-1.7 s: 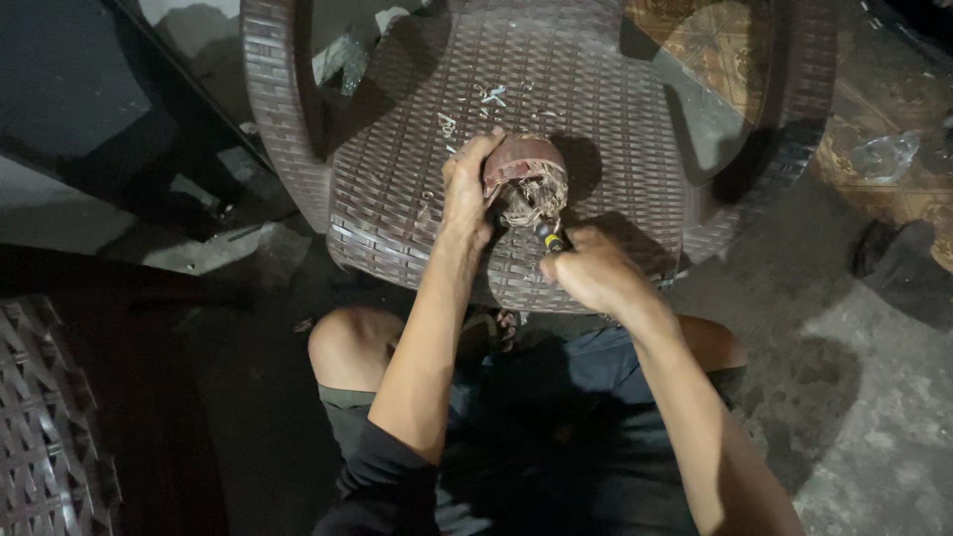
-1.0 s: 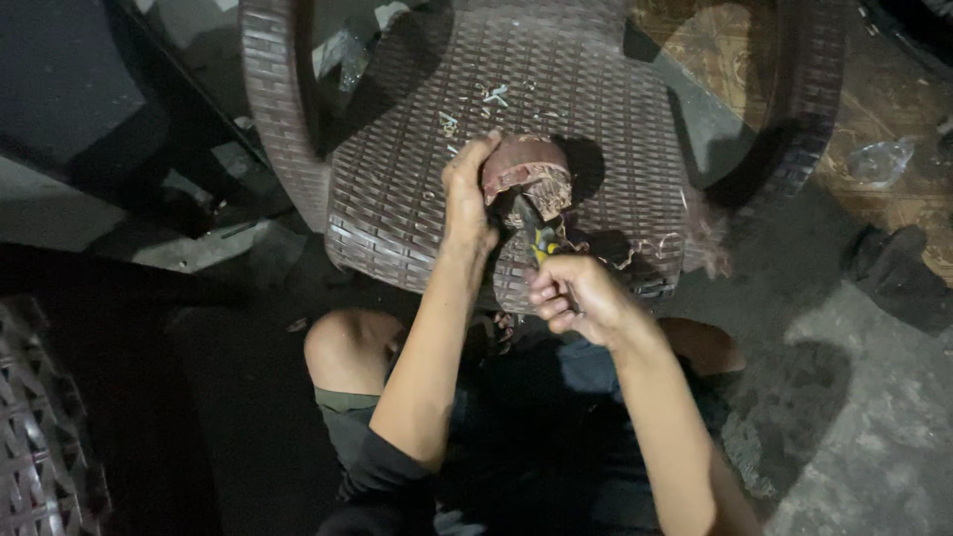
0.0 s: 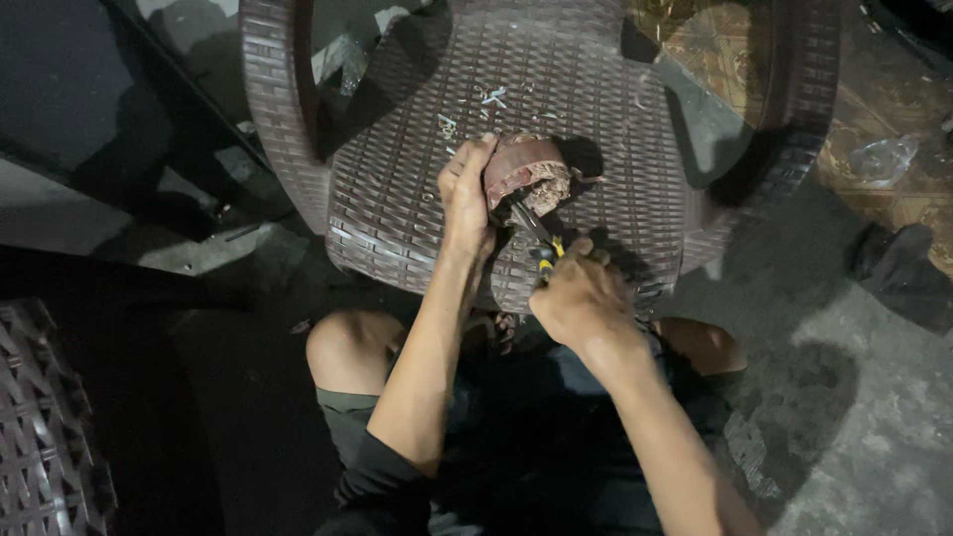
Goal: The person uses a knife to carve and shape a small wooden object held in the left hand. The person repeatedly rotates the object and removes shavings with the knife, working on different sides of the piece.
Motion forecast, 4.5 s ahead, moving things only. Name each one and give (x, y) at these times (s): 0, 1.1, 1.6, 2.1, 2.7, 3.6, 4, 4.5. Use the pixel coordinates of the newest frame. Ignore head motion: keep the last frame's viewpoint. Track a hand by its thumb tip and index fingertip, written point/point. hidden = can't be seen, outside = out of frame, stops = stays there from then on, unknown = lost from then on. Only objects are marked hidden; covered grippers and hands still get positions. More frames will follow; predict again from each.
reddish-brown motor stator with copper windings: (527, 176) (525, 188) (515, 181) (524, 180) (528, 182) (535, 190) (536, 191) (544, 194)
yellow and black long-nose pliers: (546, 247) (543, 251) (536, 252) (543, 254) (541, 249) (544, 259) (540, 260) (537, 264)
left hand: (486, 137)/(488, 163) (496, 144)/(502, 162) (475, 143)/(499, 147) (488, 139)/(505, 145) (498, 145)/(502, 169) (509, 145)/(500, 176) (507, 147)/(514, 164) (521, 153)/(516, 181)
right hand: (543, 283)/(594, 233) (538, 275)/(560, 260) (532, 291)/(550, 297) (536, 292)/(543, 292) (547, 289)/(581, 247) (537, 295)/(551, 301) (539, 298)/(541, 297) (542, 298)/(532, 295)

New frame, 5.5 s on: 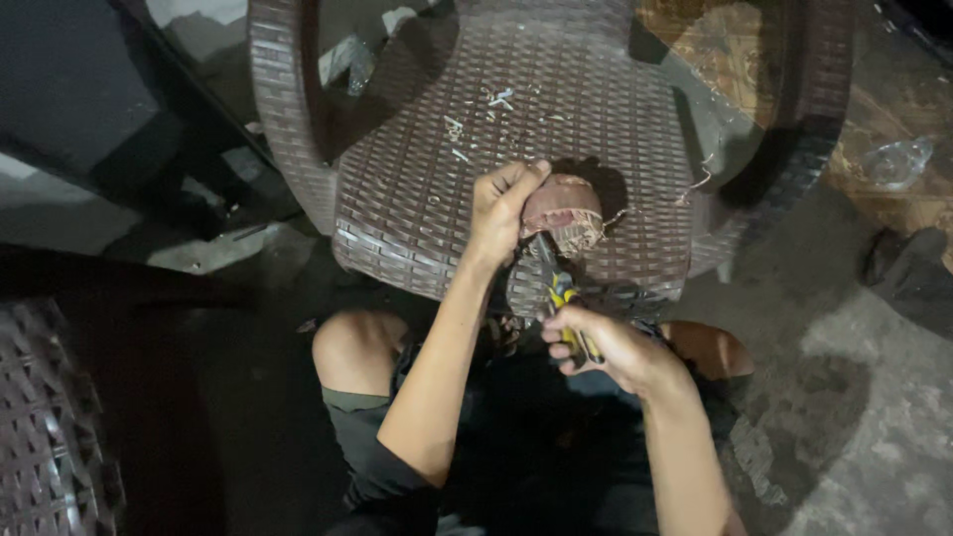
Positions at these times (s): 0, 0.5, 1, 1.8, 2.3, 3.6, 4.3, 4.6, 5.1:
yellow and black long-nose pliers: (560, 287) (573, 297) (567, 289) (558, 288) (571, 292) (581, 309) (597, 322) (599, 320) (612, 325)
right hand: (557, 317)/(550, 327) (559, 329)/(609, 295) (557, 321)/(617, 279) (549, 326)/(560, 328) (591, 329)/(572, 330) (575, 352)/(615, 315) (582, 352)/(588, 331) (586, 359)/(590, 344) (599, 363)/(601, 344)

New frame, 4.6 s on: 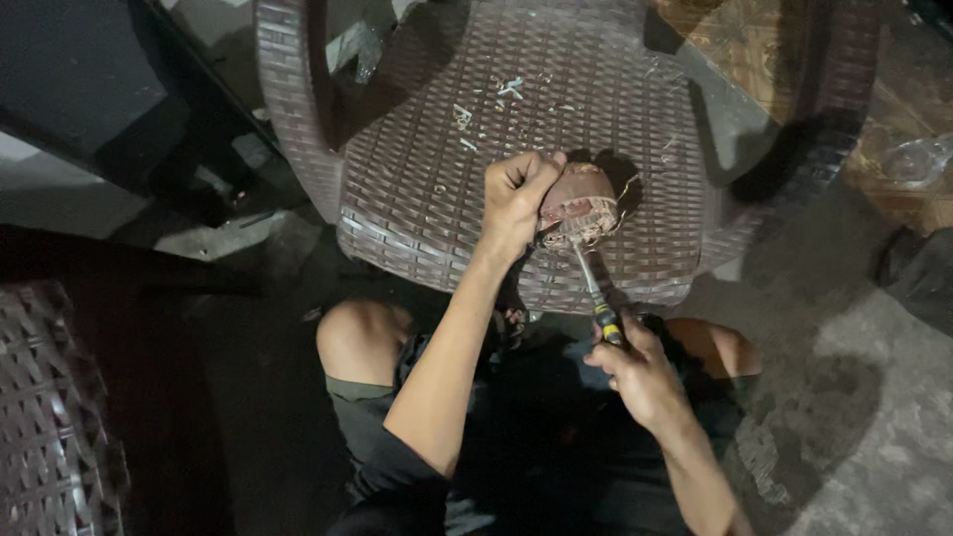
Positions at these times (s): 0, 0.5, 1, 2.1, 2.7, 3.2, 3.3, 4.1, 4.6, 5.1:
reddish-brown motor stator with copper windings: (578, 203) (580, 200) (559, 220) (573, 200) (563, 187) (554, 195) (552, 198) (558, 196) (561, 195) (563, 208)
yellow and black long-nose pliers: (605, 314) (618, 320) (738, 283) (657, 216) (646, 232) (606, 275) (588, 256) (561, 241) (574, 239) (570, 247)
left hand: (558, 158)/(528, 197) (557, 157)/(529, 194) (564, 161)/(546, 190) (542, 281)/(510, 196) (538, 225)/(482, 166) (529, 227)/(479, 154) (524, 232)/(493, 163) (532, 230)/(483, 153) (536, 218)/(494, 159) (525, 239)/(479, 165)
right hand: (590, 353)/(595, 338) (603, 358)/(606, 339) (692, 295)/(696, 285) (599, 223)/(612, 207) (600, 251)/(583, 243) (610, 302)/(643, 273) (586, 294)/(609, 301) (559, 273)/(577, 268) (567, 269)/(580, 273) (560, 275)/(568, 282)

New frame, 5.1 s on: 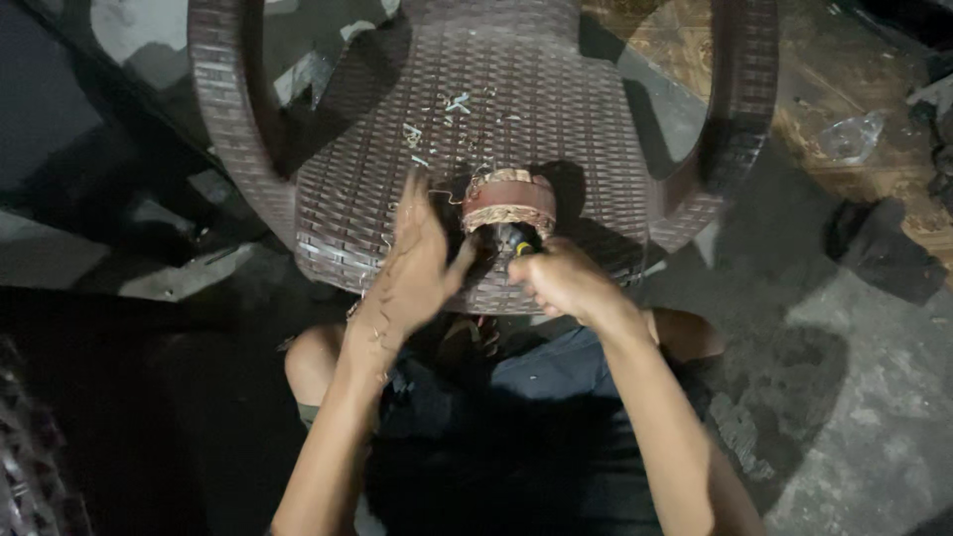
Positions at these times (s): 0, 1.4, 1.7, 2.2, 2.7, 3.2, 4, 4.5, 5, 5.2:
reddish-brown motor stator with copper windings: (509, 207) (497, 206) (530, 210) (527, 209) (519, 193) (521, 193) (529, 191) (527, 201) stops
yellow and black long-nose pliers: (520, 244) (504, 252) (509, 253) (509, 249) (517, 239) (524, 241) (539, 269) (517, 256) stops
left hand: (472, 239)/(419, 171) (352, 373)/(438, 310) (562, 166)/(537, 142) (551, 161)/(512, 192) (526, 136)/(495, 168) (530, 143)/(515, 167) (519, 132)/(499, 164) (521, 144)/(504, 164) (520, 140)/(497, 161) (516, 139)/(494, 164)
right hand: (511, 272)/(521, 279) (500, 274)/(525, 281) (494, 268)/(527, 266) (509, 273)/(530, 263) (509, 273)/(534, 279) (530, 264)/(522, 271) (528, 293)/(518, 304) (520, 285)/(551, 259) (518, 289)/(530, 303) (519, 287)/(526, 289)

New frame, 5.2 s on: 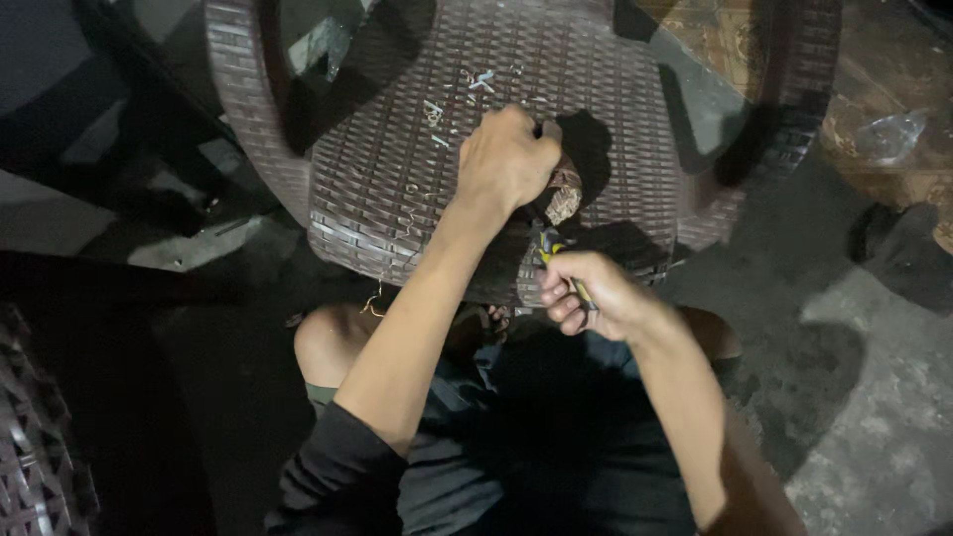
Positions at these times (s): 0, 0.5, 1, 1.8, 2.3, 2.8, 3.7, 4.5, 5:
reddish-brown motor stator with copper windings: (558, 189) (561, 190) (562, 195) (565, 196) (563, 191) (534, 190) (529, 188) (548, 191) (551, 182)
yellow and black long-nose pliers: (551, 250) (567, 266) (550, 261) (548, 263) (568, 272) (579, 288) (570, 288) (558, 240) (549, 221)
left hand: (553, 128)/(527, 154) (552, 129)/(530, 151) (560, 135)/(533, 153) (564, 134)/(539, 151) (560, 136)/(537, 155) (525, 120)/(507, 151) (503, 130)/(500, 176) (545, 134)/(539, 150) (545, 127)/(535, 148)
right hand: (549, 280)/(556, 283) (571, 288)/(548, 300) (549, 290)/(579, 270) (544, 291)/(567, 292) (584, 302)/(570, 304) (572, 326)/(593, 326) (562, 321)/(611, 273) (549, 269)/(553, 267) (534, 246)/(544, 252)

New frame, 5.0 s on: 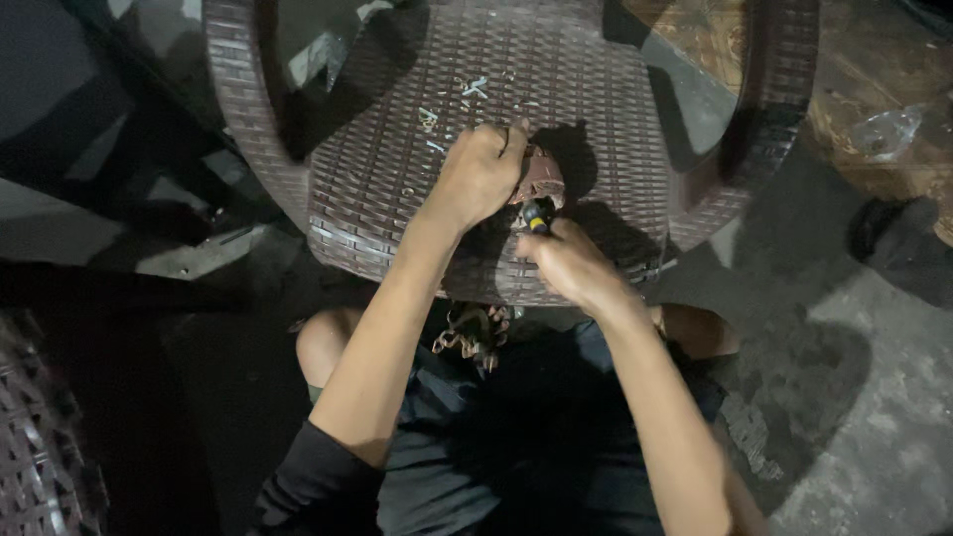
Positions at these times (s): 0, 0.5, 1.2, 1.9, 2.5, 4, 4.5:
reddish-brown motor stator with copper windings: (538, 182) (536, 179) (538, 183) (536, 186) (523, 186) (522, 189) (513, 186)
yellow and black long-nose pliers: (538, 220) (543, 241) (537, 233) (551, 220) (528, 240) (525, 231) (541, 239)
left hand: (529, 127)/(522, 148) (523, 121)/(511, 155) (522, 124)/(505, 166) (525, 123)/(505, 169) (507, 125)/(490, 181) (496, 132)/(491, 185) (472, 125)/(492, 169)
right hand: (522, 245)/(533, 251) (538, 286)/(580, 231) (530, 266)/(562, 267) (547, 230)/(532, 244) (525, 272)/(546, 269) (512, 249)/(545, 246) (526, 272)/(533, 266)

